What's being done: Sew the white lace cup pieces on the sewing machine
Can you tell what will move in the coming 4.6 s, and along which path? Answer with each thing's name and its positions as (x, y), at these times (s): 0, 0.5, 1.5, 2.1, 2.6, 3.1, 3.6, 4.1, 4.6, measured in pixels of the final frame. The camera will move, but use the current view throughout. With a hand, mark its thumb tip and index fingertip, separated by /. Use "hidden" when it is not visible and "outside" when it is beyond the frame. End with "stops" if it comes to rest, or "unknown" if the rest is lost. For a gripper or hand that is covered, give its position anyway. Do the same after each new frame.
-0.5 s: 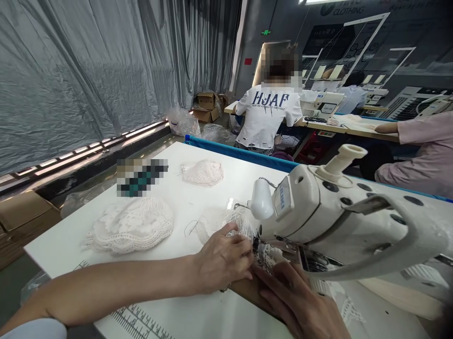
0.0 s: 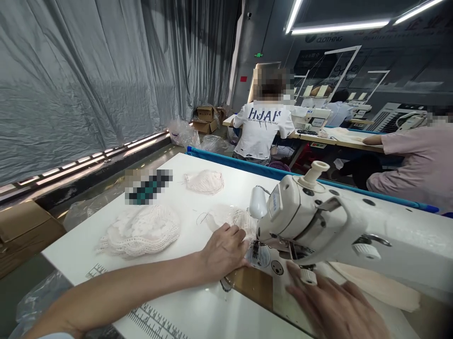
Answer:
white lace cup piece: (232, 222) (269, 324) (269, 276) (271, 270) (274, 268) (269, 257) (272, 258) (269, 255) (261, 297)
left hand: (253, 258)/(241, 247) (247, 298)/(255, 286) (241, 260)/(241, 267) (244, 263)/(251, 269) (247, 268)/(253, 270) (246, 255)/(256, 254) (245, 259)/(256, 257) (243, 255)/(252, 257) (247, 318)/(257, 290)
right hand: (294, 282)/(291, 270) (285, 288)/(287, 302) (273, 282)/(265, 254) (270, 299)/(254, 288) (258, 303)/(253, 291) (255, 299)/(259, 259) (253, 307)/(261, 266) (258, 287)/(261, 256) (290, 309)/(277, 311)

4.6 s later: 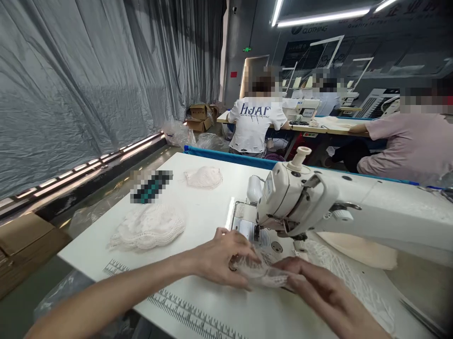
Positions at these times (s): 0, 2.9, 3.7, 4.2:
white lace cup piece: (263, 271) outside outside outside
white lace cup piece: (347, 281) outside outside outside
left hand: (253, 290)/(260, 266) outside outside outside

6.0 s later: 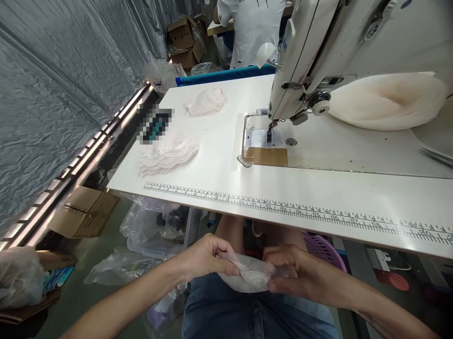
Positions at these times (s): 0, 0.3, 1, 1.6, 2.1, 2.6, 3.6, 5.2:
white lace cup piece: (249, 273) (252, 275) (254, 278) (254, 282) (246, 283) (250, 285) (249, 283) (246, 284)
white lace cup piece: (252, 275) (254, 276) (257, 278) (258, 282) (251, 284) (255, 286) (251, 283) (253, 281)
left hand: (245, 276)/(238, 271) (245, 281)/(238, 272) (249, 277)/(245, 275) (249, 298)/(250, 281) (246, 298)/(247, 282) (247, 294)/(246, 284) (237, 290)/(232, 277) (250, 269)/(244, 271)
right hand: (266, 285)/(273, 290) (268, 288)/(274, 294) (271, 288)/(273, 293) (270, 290)/(272, 296) (257, 292)/(264, 295) (261, 296)/(266, 296) (273, 292)/(272, 297) (278, 277)/(280, 288)

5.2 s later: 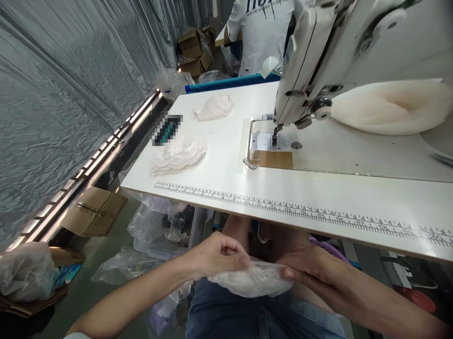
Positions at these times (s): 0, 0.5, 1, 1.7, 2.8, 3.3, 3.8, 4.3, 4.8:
white lace cup piece: (251, 280) (255, 243) (309, 156) (280, 188) (279, 189) (277, 186) (289, 196) (288, 186) (292, 184)
white lace cup piece: (258, 281) (315, 228) (394, 154) stops
left hand: (255, 263)/(249, 268) (296, 239)/(285, 237) (278, 162)/(275, 168) (272, 205)/(276, 209) (269, 209)/(270, 212) (269, 212)/(270, 217) (269, 207)/(270, 211) (282, 203)/(283, 201) (278, 201)/(283, 204)

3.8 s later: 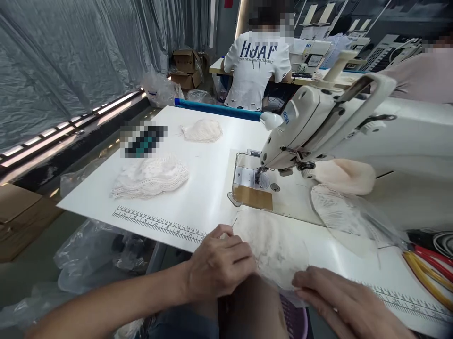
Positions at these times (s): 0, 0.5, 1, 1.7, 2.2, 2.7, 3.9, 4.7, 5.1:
white lace cup piece: (273, 250) (272, 239) (275, 237) (274, 236) (274, 234) (272, 234) (280, 259) (263, 245) (283, 251)
left hand: (252, 262)/(252, 265) (265, 257)/(265, 254) (261, 253)/(265, 257) (257, 252)/(262, 255) (257, 252)/(262, 257) (260, 252)/(262, 258) (261, 279)/(263, 279) (252, 278)/(255, 279) (260, 262)/(263, 265)
right hand: (305, 292)/(296, 286) (285, 251)/(280, 251) (271, 261)/(268, 257) (269, 259)/(268, 262) (268, 258)/(267, 261) (277, 263)/(277, 272) (310, 306)/(290, 300) (285, 278)/(271, 286) unknown

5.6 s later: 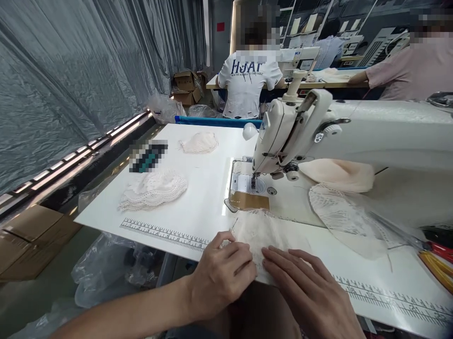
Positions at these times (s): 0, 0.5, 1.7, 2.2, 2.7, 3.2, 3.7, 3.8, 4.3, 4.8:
white lace cup piece: (268, 240) (267, 242) (262, 240) (254, 215) (251, 181) (249, 176) (256, 180) (257, 180) (256, 178) (251, 169)
left hand: (249, 260)/(251, 268) (247, 262)/(250, 270) (257, 259)/(256, 263) (254, 248)/(255, 224) (258, 220)/(252, 191) (260, 210)/(255, 186) (246, 189)/(244, 197) (245, 190)/(244, 198) (244, 189)/(245, 197) (241, 173)/(245, 176)
right hand: (286, 279)/(263, 265) (287, 292)/(262, 272) (287, 259)/(271, 242) (264, 211)/(260, 195) unknown

